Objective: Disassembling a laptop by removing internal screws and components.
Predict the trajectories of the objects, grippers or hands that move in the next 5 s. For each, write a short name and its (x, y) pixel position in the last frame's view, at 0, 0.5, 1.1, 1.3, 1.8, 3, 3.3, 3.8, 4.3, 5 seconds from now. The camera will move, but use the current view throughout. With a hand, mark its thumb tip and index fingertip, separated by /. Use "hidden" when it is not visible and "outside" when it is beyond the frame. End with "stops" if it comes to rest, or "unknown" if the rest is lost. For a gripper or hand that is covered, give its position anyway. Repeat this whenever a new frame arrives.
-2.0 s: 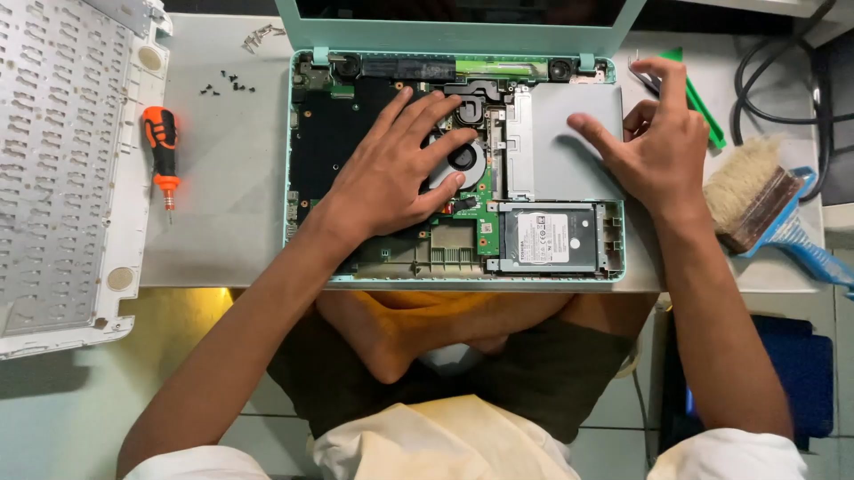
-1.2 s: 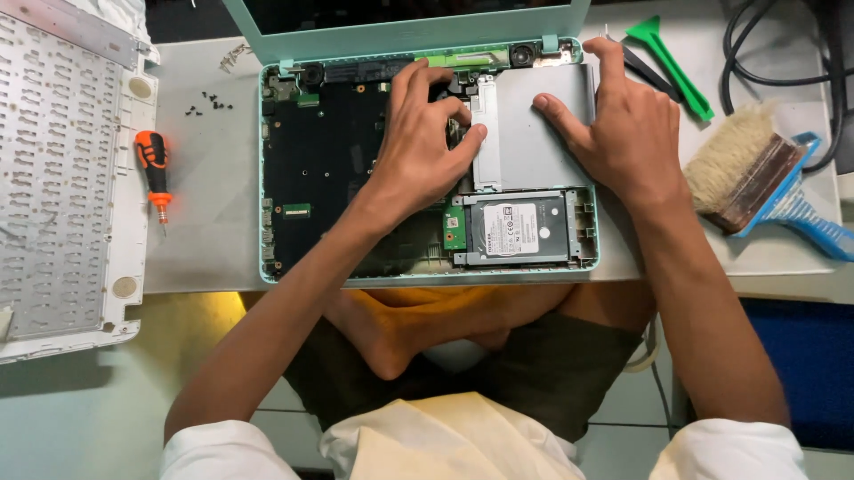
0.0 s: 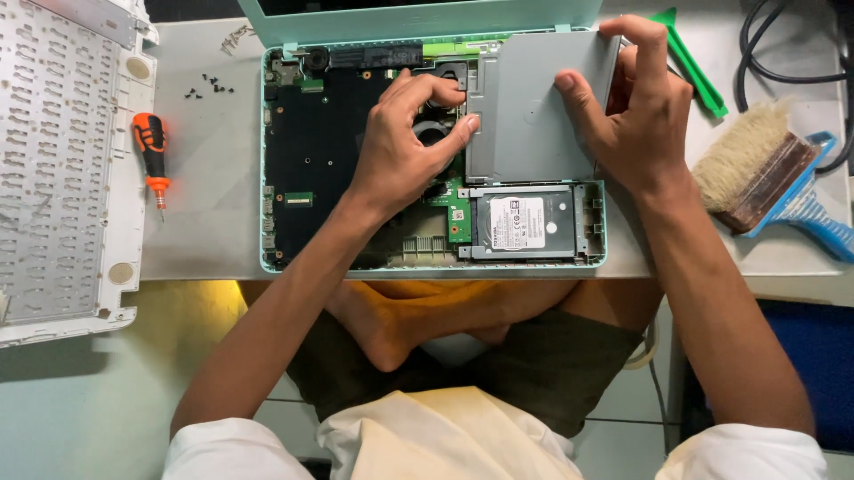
silver optical drive: (540, 107) (533, 109) (537, 110) (532, 114) (529, 117) (532, 125) stops
left hand: (476, 120)/(459, 109) (474, 124)/(458, 110) (477, 129)/(466, 77) (475, 130)/(469, 78) (467, 121)/(461, 74) (461, 84)/(476, 60) (448, 73)/(464, 64) (467, 87)/(467, 66) (445, 80)/(468, 52) (444, 79)/(459, 56)
right hand: (562, 72)/(607, 41) (540, 101)/(594, 35) (542, 103)/(599, 38) (540, 104)/(585, 44) (539, 107)/(580, 46) (535, 106)/(574, 57) (536, 101)/(566, 57) (525, 104)/(556, 56) (511, 126)/(505, 98) (580, 31)/(576, 40)

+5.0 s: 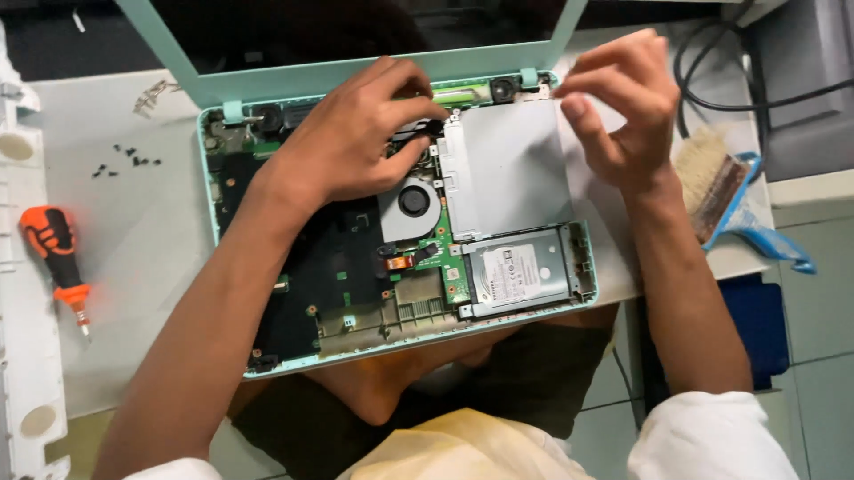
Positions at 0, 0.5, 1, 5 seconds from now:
left hand: (425, 138)/(439, 113) (403, 74)/(351, 77) (29, 298)/(54, 296) (169, 213)/(128, 161)
right hand: (570, 96)/(557, 96) (627, 71)/(632, 73) (600, 115)/(602, 116) unknown

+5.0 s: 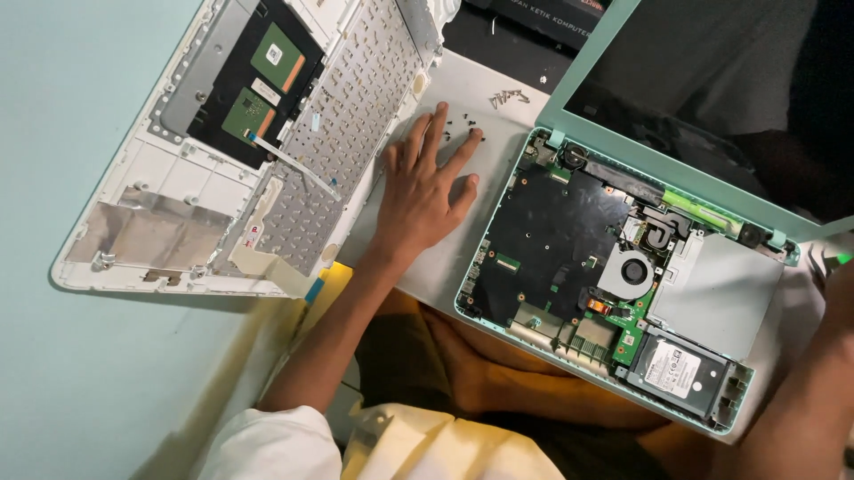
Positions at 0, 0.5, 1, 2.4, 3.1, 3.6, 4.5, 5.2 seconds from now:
orange and black screwdriver: hidden hidden hidden (721, 247) (495, 165) (650, 233) (845, 334) (844, 348)
bunch of small black screws: (466, 128) (466, 128) (466, 128) (466, 128) (462, 150) (576, 200) (769, 269) (755, 294)
left hand: (473, 177)/(478, 133) (486, 195)/(501, 152) (471, 180)/(460, 144) (449, 108)/(470, 88) (440, 105)/(465, 95) (443, 106)/(470, 108) (541, 161)/(545, 163) (751, 283)/(749, 281)

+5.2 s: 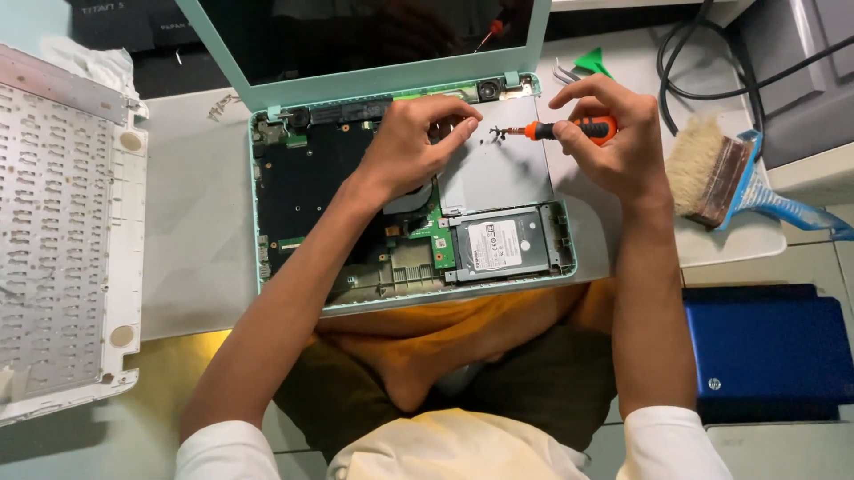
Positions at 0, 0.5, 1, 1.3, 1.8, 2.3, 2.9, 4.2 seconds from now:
orange and black screwdriver: (558, 131) (552, 136) (583, 111) (594, 92) (590, 96) (580, 106) (552, 122) (423, 53)
small black screw: hidden hidden hidden hidden hidden hidden (483, 120) (360, 71)
left hand: (476, 127)/(481, 128) (501, 147)/(503, 134) (469, 129)/(489, 114) (473, 138)/(473, 132) (471, 137)/(468, 135) (468, 121)/(467, 121) (472, 115)/(483, 110) (274, 76)/(289, 85)
right hand: (559, 125)/(557, 110) (554, 130)/(554, 115) (593, 104)/(589, 95) (600, 84)/(616, 68) (599, 87)/(609, 73) (587, 96)/(595, 79) (565, 120)/(564, 110) (422, 62)/(415, 48)

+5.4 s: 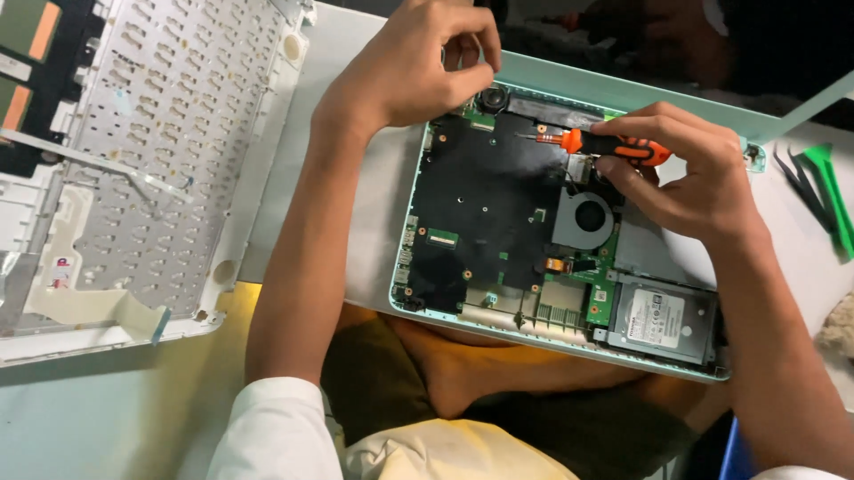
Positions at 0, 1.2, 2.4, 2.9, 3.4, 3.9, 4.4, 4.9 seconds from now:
orange and black screwdriver: (600, 145) (509, 138) (451, 91) (442, 82) (446, 79) (465, 82) outside (802, 160)
small black screw: (520, 136) (438, 134) hidden hidden hidden hidden hidden hidden
left hand: (480, 72)/(483, 80) (432, 137)/(397, 131) (434, 135)/(395, 135) (433, 131)/(403, 138) (438, 130)/(392, 131) (439, 135)/(402, 138) stops
right hand: (599, 161)/(597, 132) (514, 151)/(505, 125) (431, 102)/(433, 54) (405, 98)/(433, 44) (410, 85)/(442, 54) (432, 76)/(472, 59) outside (827, 118)/(822, 145)

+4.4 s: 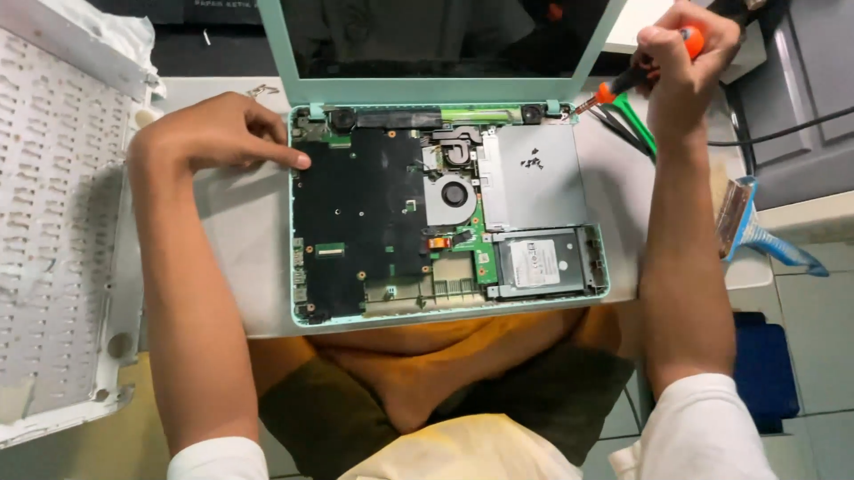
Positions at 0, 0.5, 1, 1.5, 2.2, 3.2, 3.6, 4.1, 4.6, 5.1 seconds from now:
orange and black screwdriver: (635, 76) (604, 110) (592, 115) (613, 106) (573, 95) (563, 100) (565, 102) (568, 102) (572, 97) (567, 93)
small black screw: hidden (538, 152) (539, 152) (547, 144) (493, 115) (490, 115) (493, 121) (494, 114) (495, 107) (496, 100)
left hand: (310, 168)/(275, 175) (315, 169)/(278, 173) (318, 170)/(274, 170) (321, 116)/(265, 136) (501, 126)/(496, 111) (488, 113)/(486, 115) (489, 110)/(488, 114) (478, 115)/(471, 131) (498, 117)/(485, 108) (498, 105)/(493, 97)
right hand: (641, 36)/(639, 60) (605, 75)/(612, 95) (591, 80)/(604, 101) (620, 66)/(620, 90) (594, 58)/(590, 84) (581, 70)/(580, 91) (583, 67)/(583, 92) (591, 67)/(590, 90) (593, 65)/(592, 85) (597, 61)/(588, 84)

